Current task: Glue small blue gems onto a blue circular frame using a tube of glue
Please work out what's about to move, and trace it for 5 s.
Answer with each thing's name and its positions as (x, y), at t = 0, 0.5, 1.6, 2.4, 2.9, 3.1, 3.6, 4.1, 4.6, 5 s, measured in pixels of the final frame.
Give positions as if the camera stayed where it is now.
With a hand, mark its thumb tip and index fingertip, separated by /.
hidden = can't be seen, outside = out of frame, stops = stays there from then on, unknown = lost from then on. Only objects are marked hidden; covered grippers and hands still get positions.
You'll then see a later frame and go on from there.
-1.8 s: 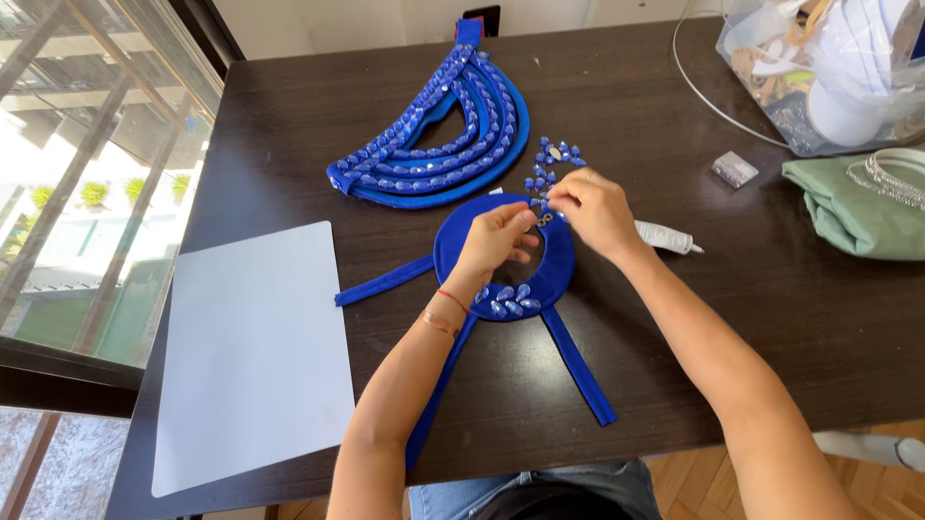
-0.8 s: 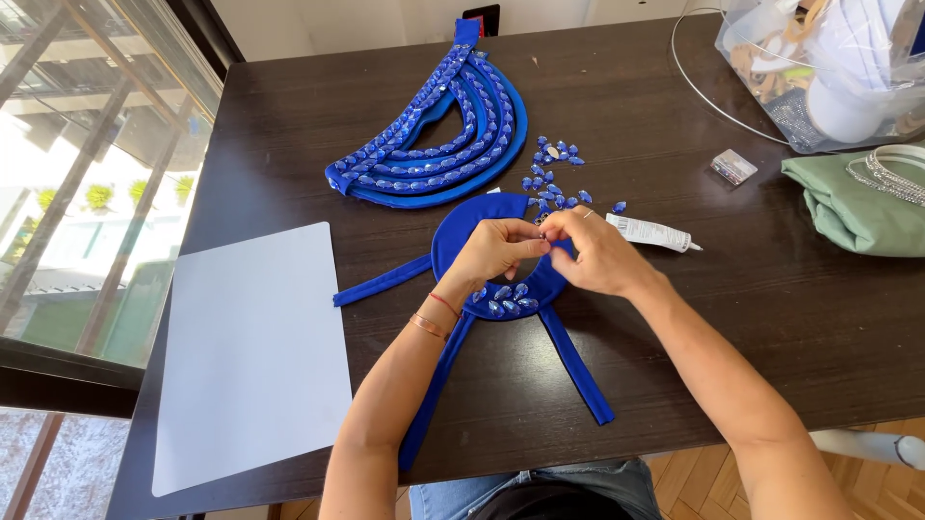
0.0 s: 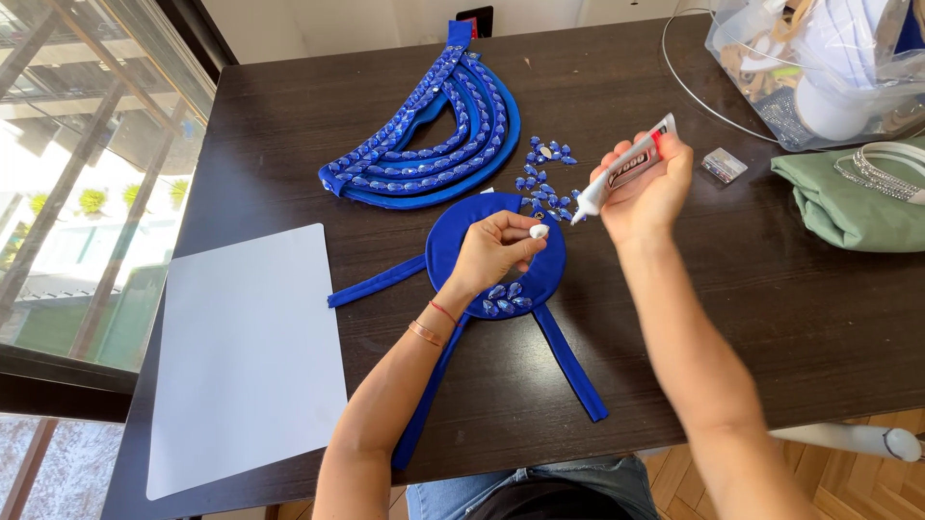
white glue tube: (629, 165) (611, 198) (611, 199) (613, 183) (629, 213) (635, 224) stops
small blue teardrop gem: (539, 231) (545, 235) (543, 232) (537, 228) (529, 236) hidden hidden hidden (570, 254) (570, 254)
left hand: (545, 244)/(539, 226) (552, 248)/(546, 229) (550, 245)/(544, 226) (543, 242)/(536, 223) (531, 249)/(527, 239) (536, 262)/(529, 251) (538, 273)/(527, 259) (534, 270)/(525, 257) (507, 239)/(498, 231) (508, 242)/(500, 235)
right hand: (667, 136)/(640, 141) (676, 154)/(620, 193) (674, 150)/(618, 194) (620, 142)/(617, 161) (556, 245)/(542, 204) (524, 258)/(517, 242) (528, 261)/(532, 261) (536, 261)/(531, 260) (556, 240)/(554, 228) (583, 272)/(577, 227)

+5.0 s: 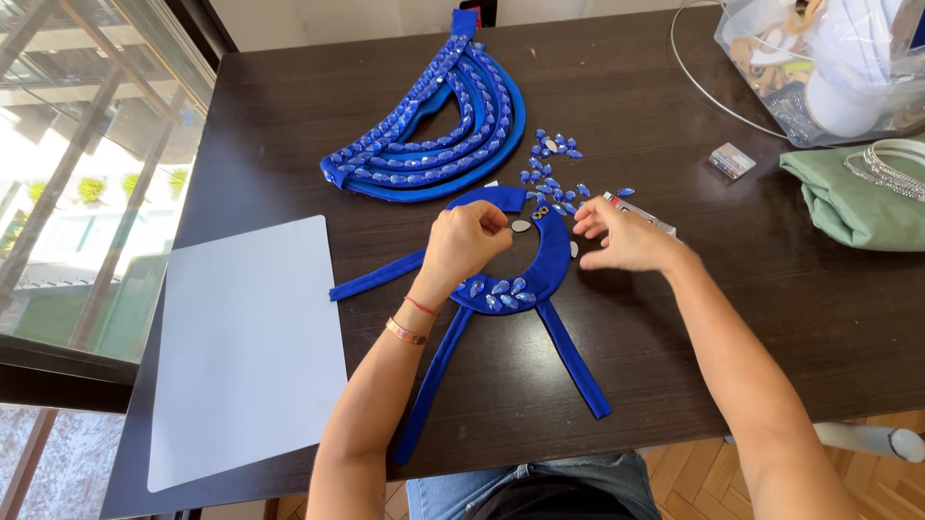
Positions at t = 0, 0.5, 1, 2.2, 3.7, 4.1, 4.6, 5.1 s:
left hand: (511, 236)/(503, 228) (523, 256)/(512, 239) (545, 276)/(545, 256) (545, 278)/(540, 262) stops
right hand: (586, 267)/(581, 221) (574, 263)/(582, 218) (572, 259)/(584, 217) (582, 246)/(582, 223) stops

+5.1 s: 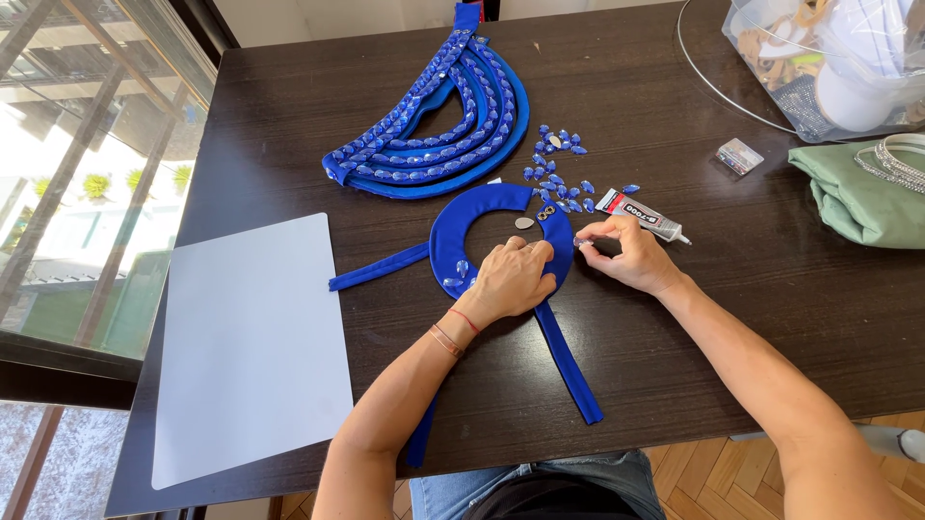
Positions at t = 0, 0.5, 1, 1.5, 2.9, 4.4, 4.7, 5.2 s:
small blue teardrop gem: (581, 243) (577, 248) (599, 225) (574, 241) (559, 240) (529, 278) stops
left hand: (550, 279)/(544, 262) (551, 279)/(543, 263) (548, 280)/(544, 260) (565, 235)/(564, 251) (558, 245)/(558, 243) (487, 306)/(465, 296) (484, 302)/(460, 301) (493, 308)/(470, 303)
right hand: (582, 245)/(600, 228) (581, 249)/(594, 234) (599, 233)/(637, 202) (567, 237)/(590, 235) (557, 261)/(571, 235) (528, 285)/(532, 275) (541, 264)/(541, 262) (532, 277)/(534, 276)

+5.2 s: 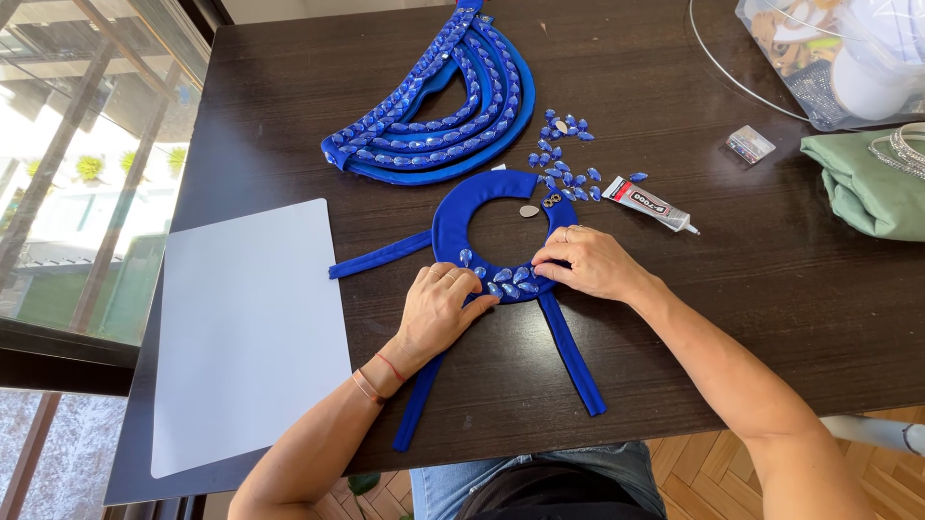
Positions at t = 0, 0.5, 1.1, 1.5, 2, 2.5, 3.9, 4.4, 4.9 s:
white glue tube: (649, 205) (649, 205) (649, 205) (649, 205) (649, 205) (649, 205) (646, 171) (626, 191) (626, 193)
small blue teardrop gem: hidden hidden hidden (571, 181) (562, 190) (549, 203) (542, 224) (548, 232) (548, 229)
left hand: (498, 298)/(474, 293) (499, 298)/(477, 294) (490, 287)/(480, 285) (485, 290)/(466, 297) (489, 242)/(479, 243) (544, 204)/(551, 203) (553, 234)/(541, 217) stops
right hand: (538, 267)/(540, 266) (535, 266)/(536, 266) (566, 208)/(561, 205) (577, 189)/(570, 178) (581, 180)/(582, 168) (554, 209)/(557, 207) (721, 118)/(655, 147) (693, 132)/(630, 181) (694, 132)/(630, 185)

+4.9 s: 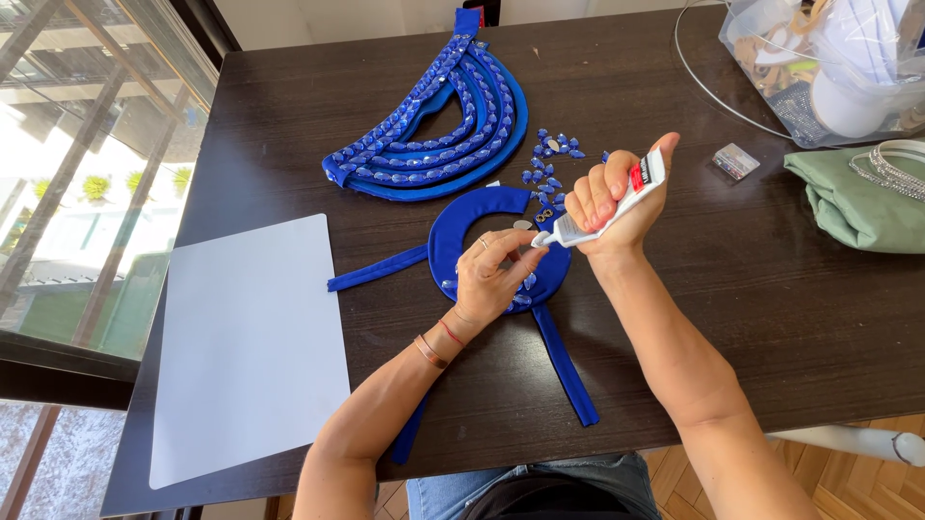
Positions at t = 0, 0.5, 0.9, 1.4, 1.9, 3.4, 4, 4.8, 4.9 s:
white glue tube: (611, 204) (618, 199) (621, 192) (661, 224) stops
small blue teardrop gem: (541, 240) (541, 242) (538, 239) (544, 229) (553, 234) (553, 252) (540, 288) stops
left hand: (543, 248)/(534, 234) (545, 248)/(536, 235) (544, 245)/(533, 234) (545, 233)/(535, 224) (559, 235)/(552, 226) (549, 259)/(546, 243) (484, 277)/(490, 258) (475, 321)/(459, 320) (475, 322)/(458, 322)
right hand: (676, 147)/(617, 197) (685, 146)/(624, 191) (622, 166)/(630, 169) (559, 241)/(573, 218) (555, 243)/(590, 207) (557, 256)/(561, 244) (544, 293)/(551, 283) stops

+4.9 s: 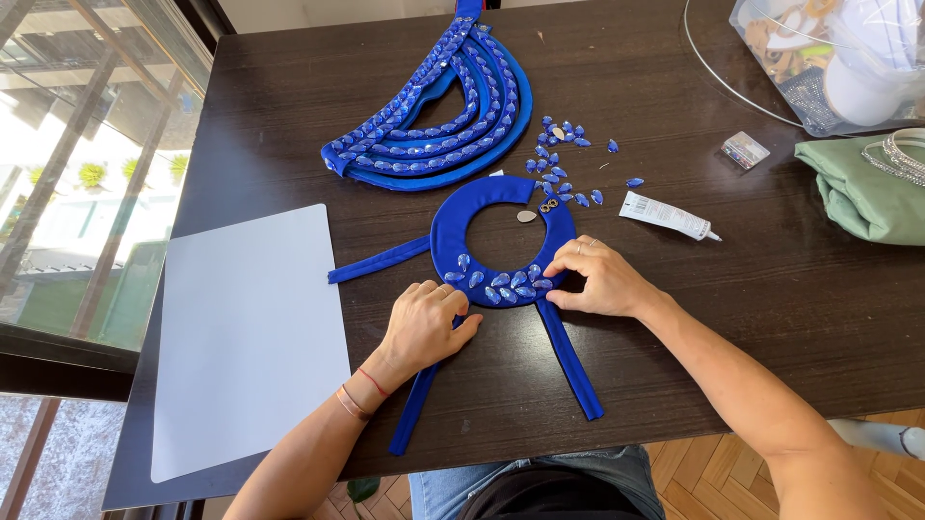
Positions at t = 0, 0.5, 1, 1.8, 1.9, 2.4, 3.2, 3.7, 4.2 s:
small blue teardrop gem: hidden hidden hidden hidden hidden hidden (567, 167) (489, 221) (519, 212)
left hand: (477, 316)/(459, 316) (479, 317)/(460, 316) (480, 315)/(459, 316) (480, 313)/(460, 313) (480, 313)/(461, 313) (472, 300)/(464, 300) (462, 288)/(444, 271) (497, 225)/(516, 234) (519, 212)/(526, 215)
right hand: (546, 294)/(551, 278) (543, 282)/(549, 279) (543, 273)/(548, 273) (543, 287)/(540, 279) (543, 287)/(541, 279) (580, 207)/(568, 190) (567, 170)/(566, 162) (498, 216)/(500, 194) (538, 215)/(544, 184)

